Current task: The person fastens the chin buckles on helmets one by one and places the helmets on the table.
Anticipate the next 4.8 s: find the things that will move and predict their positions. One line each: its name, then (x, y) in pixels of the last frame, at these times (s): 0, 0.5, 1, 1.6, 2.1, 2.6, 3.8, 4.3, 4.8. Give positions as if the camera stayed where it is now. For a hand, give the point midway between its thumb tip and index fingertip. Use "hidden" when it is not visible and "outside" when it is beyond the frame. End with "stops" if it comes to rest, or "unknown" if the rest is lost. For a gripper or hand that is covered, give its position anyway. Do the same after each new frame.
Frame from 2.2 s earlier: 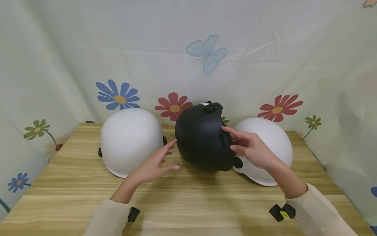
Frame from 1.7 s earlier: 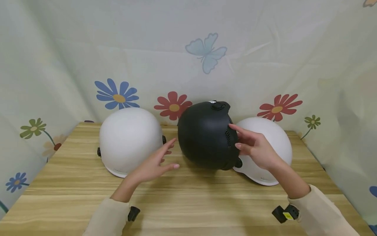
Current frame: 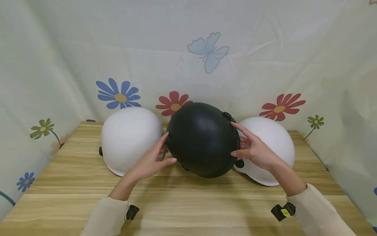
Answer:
black helmet: (203, 140) (204, 142) (200, 144) (198, 146) stops
left hand: (169, 145) (171, 146) (170, 146) (171, 147) (173, 148) (173, 149) (173, 149) (171, 152) (157, 156)
right hand: (227, 138) (227, 139) (222, 145) (219, 150) (219, 152) (218, 153) (219, 153) (219, 145) (212, 148)

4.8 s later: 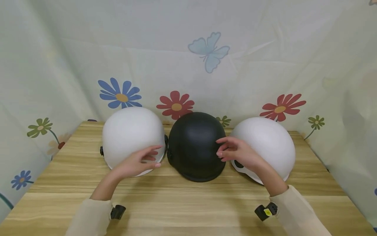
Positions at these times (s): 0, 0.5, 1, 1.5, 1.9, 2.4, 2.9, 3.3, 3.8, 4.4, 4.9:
left hand: (158, 155) (138, 161) (116, 155) (106, 155) stops
right hand: (213, 147) (201, 154) (194, 159) (187, 163) (181, 164) (171, 163) (165, 159) (161, 153) (157, 148) (154, 147) (152, 150)

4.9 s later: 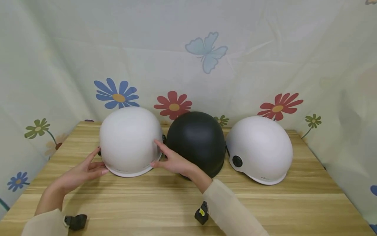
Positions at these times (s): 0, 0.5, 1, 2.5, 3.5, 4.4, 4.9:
white helmet with red buckle: (131, 141) (131, 141) (131, 141) (128, 134) (128, 131) (130, 129) (133, 129)
left hand: (102, 156) (102, 157) (102, 156) (99, 143) (100, 139) (104, 133) (106, 130)
right hand: (150, 150) (151, 148) (151, 144) (153, 143) (156, 142) stops

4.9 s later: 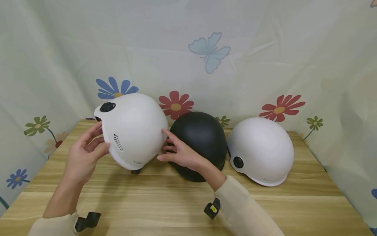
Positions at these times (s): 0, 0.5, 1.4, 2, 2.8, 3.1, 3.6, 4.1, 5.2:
white helmet with red buckle: (134, 131) (135, 133) (137, 137) (135, 134) (129, 136) (129, 138) (130, 139) (129, 142) (128, 143)
left hand: (107, 132) (110, 131) (120, 147) (130, 153) (137, 167) (139, 169) (138, 168) (108, 146) (91, 135)

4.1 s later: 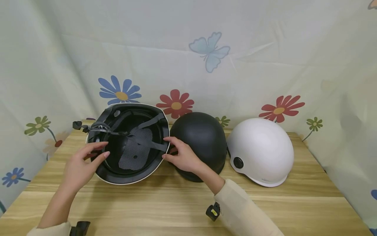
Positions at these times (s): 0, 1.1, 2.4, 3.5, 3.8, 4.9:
left hand: (108, 147) (91, 136) (89, 138) (85, 137) (85, 137) (89, 132)

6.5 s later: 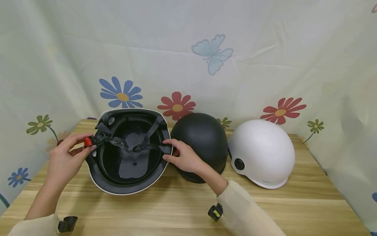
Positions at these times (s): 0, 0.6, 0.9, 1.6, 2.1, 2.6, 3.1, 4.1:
right hand: (161, 150) (161, 149) (161, 148) (160, 136) (143, 153) (139, 156) (137, 154) (129, 149)

